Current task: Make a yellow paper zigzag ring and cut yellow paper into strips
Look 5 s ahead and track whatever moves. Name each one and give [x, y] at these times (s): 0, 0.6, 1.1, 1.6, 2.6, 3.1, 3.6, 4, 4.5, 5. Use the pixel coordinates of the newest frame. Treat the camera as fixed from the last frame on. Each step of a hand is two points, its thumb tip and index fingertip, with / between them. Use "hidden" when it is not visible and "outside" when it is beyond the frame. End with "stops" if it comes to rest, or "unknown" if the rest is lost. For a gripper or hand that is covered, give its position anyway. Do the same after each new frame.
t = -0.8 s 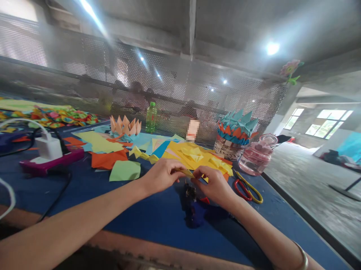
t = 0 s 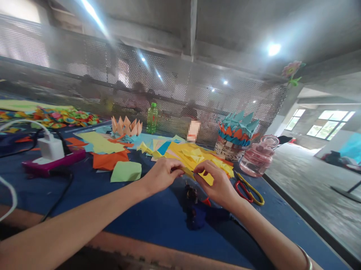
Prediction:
dark blue hot glue gun: [199, 211] [199, 211] [199, 211] [203, 207] [215, 175] stops
yellow paper zigzag chain: [158, 155] [153, 158] [152, 154] [150, 157] [147, 152] [149, 151] [149, 150] [148, 149] stops
left hand: [182, 172]/[186, 175] [181, 171]/[181, 172] [179, 167]/[182, 172] [179, 165]/[181, 168] [174, 165]/[181, 168] [175, 165]/[184, 168] [176, 166]/[184, 168] [176, 164]/[184, 166] [174, 162]/[182, 164] [173, 160]/[181, 163]
right hand: [197, 176]/[195, 175] [195, 177]/[189, 174] [200, 185]/[203, 180] [220, 214]/[206, 201] [212, 184]/[213, 188] [212, 186]/[220, 191] [211, 185]/[220, 191] [211, 184]/[221, 191] [211, 184]/[224, 191] [212, 184]/[226, 191]

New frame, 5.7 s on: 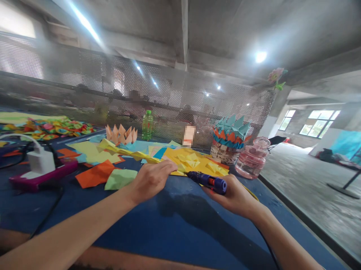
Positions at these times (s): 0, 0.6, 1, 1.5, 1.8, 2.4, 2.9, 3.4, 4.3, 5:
dark blue hot glue gun: [210, 181] [209, 183] [195, 208] [196, 212] stops
folded yellow paper piece: hidden hidden hidden [195, 164] [192, 163] [197, 166] [177, 178] [177, 180] [202, 163] [196, 169]
left hand: [167, 170]/[178, 170] [164, 163]/[174, 166] [163, 164]/[173, 165] [166, 165]/[173, 168] [167, 166]/[173, 168] [169, 166]/[174, 168] [171, 167]/[175, 169] [165, 161]/[171, 164] [169, 165]/[173, 169] [171, 167]/[174, 169]
right hand: [206, 190]/[219, 196] [206, 192]/[215, 196] [203, 220]/[200, 203] [200, 167]/[198, 166] [194, 166]/[192, 163] [205, 170]/[201, 170] [205, 164]/[202, 166] [176, 179]/[189, 181] [202, 169]/[203, 166] [197, 169]/[198, 170]

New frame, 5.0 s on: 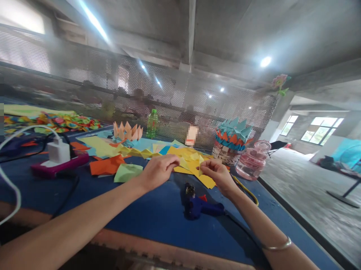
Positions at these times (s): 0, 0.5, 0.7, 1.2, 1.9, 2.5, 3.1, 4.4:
yellow paper zigzag chain: [146, 153] [147, 154] [147, 154] [149, 156] [150, 156] [150, 157] [150, 156] [154, 152]
folded yellow paper piece: [200, 166] [199, 163] [199, 162] [190, 172] [189, 173] [188, 172] [188, 173] [191, 171]
left hand: [177, 163]/[179, 165] [177, 165]/[179, 166] [177, 165]/[179, 167] [179, 167]/[180, 170] [179, 168]/[180, 170] [179, 169]/[180, 170] [180, 169]/[180, 171] [183, 169]/[183, 171]
right hand: [201, 167]/[201, 168] [198, 167]/[200, 166] [201, 165]/[201, 165] [195, 170]/[196, 172] [194, 172]/[194, 174] [194, 174]/[194, 177] [195, 175]/[193, 177] [193, 175]/[201, 178]

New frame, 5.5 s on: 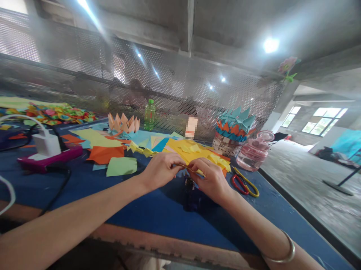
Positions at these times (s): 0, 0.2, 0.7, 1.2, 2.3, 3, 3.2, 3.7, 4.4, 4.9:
dark blue hot glue gun: [195, 200] [195, 200] [195, 200] [195, 200] [195, 200] [195, 200] [195, 200] [193, 195] [208, 178] [210, 163]
folded yellow paper piece: [188, 167] [192, 168] [189, 170] [189, 170] [189, 166] [189, 168] [189, 168] [184, 159] [179, 154] [182, 159]
left hand: [182, 166]/[188, 168] [180, 166]/[186, 168] [177, 167]/[183, 172] [179, 166]/[182, 172] [188, 169]/[192, 159] [184, 170]/[188, 172] [184, 169]/[186, 172] [180, 161]/[184, 159] [174, 156]/[178, 155] [176, 159]/[180, 158]
right hand: [191, 170]/[191, 175] [187, 171]/[186, 166] [187, 172]/[189, 178] [188, 172]/[187, 166] [189, 170]/[195, 175] [186, 171]/[193, 178] [185, 172]/[191, 174] [205, 209]/[199, 186] [217, 188]/[207, 179] [215, 178]/[209, 170]

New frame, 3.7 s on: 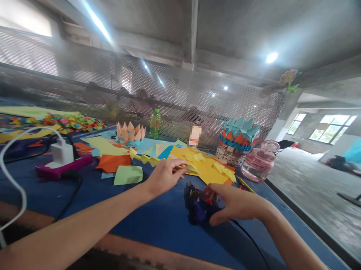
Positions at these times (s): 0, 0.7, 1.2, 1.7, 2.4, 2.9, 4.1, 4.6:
dark blue hot glue gun: [200, 207] [215, 189] [218, 176] [216, 178] [215, 180] [216, 179] hidden [206, 208]
yellow paper zigzag chain: [154, 161] [152, 158] [152, 159] [151, 159] [150, 158] [150, 158] [147, 157] [147, 159]
folded yellow paper piece: [190, 169] [185, 163] [188, 168] [187, 167] [186, 168] [187, 168] [184, 163] [186, 164]
left hand: [186, 170]/[189, 168] [180, 165]/[184, 164] [182, 168]/[185, 167] [183, 169]/[186, 167] [180, 167]/[184, 170] [180, 166]/[183, 170] [176, 162]/[181, 165] [180, 163]/[182, 165]
right hand: [212, 222]/[205, 197] [224, 200]/[213, 190] [222, 190]/[215, 181] [218, 191]/[213, 184] [213, 191]/[214, 188] [212, 190]/[220, 189] unknown

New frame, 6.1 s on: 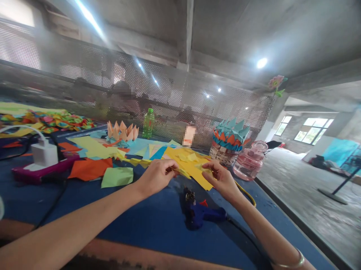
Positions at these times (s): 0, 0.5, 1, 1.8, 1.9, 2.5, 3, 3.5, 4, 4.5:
yellow paper zigzag chain: [142, 162] [144, 163] [146, 165] [146, 166] [146, 166] [146, 164] [146, 163] [145, 163] [145, 168] [144, 171]
folded yellow paper piece: [201, 167] [198, 171] [192, 176] [191, 177] [190, 177] [189, 177] [189, 179] [189, 179] [193, 180] [194, 183]
left hand: [175, 172]/[179, 174] [176, 172]/[180, 173] [181, 175]/[182, 174] [184, 176]/[182, 176] [185, 176]/[182, 176] [185, 175]/[182, 176] [184, 175]/[182, 177] [182, 175]/[182, 178] [187, 178]/[190, 172] [187, 182]/[193, 177]
right hand: [204, 172]/[204, 168] [202, 175]/[202, 167] [198, 178]/[199, 180] [197, 178]/[198, 184] [197, 178]/[199, 185] [196, 178]/[194, 183] [196, 181]/[192, 183] [194, 181]/[194, 187] [194, 182]/[199, 190] [191, 184]/[196, 192]

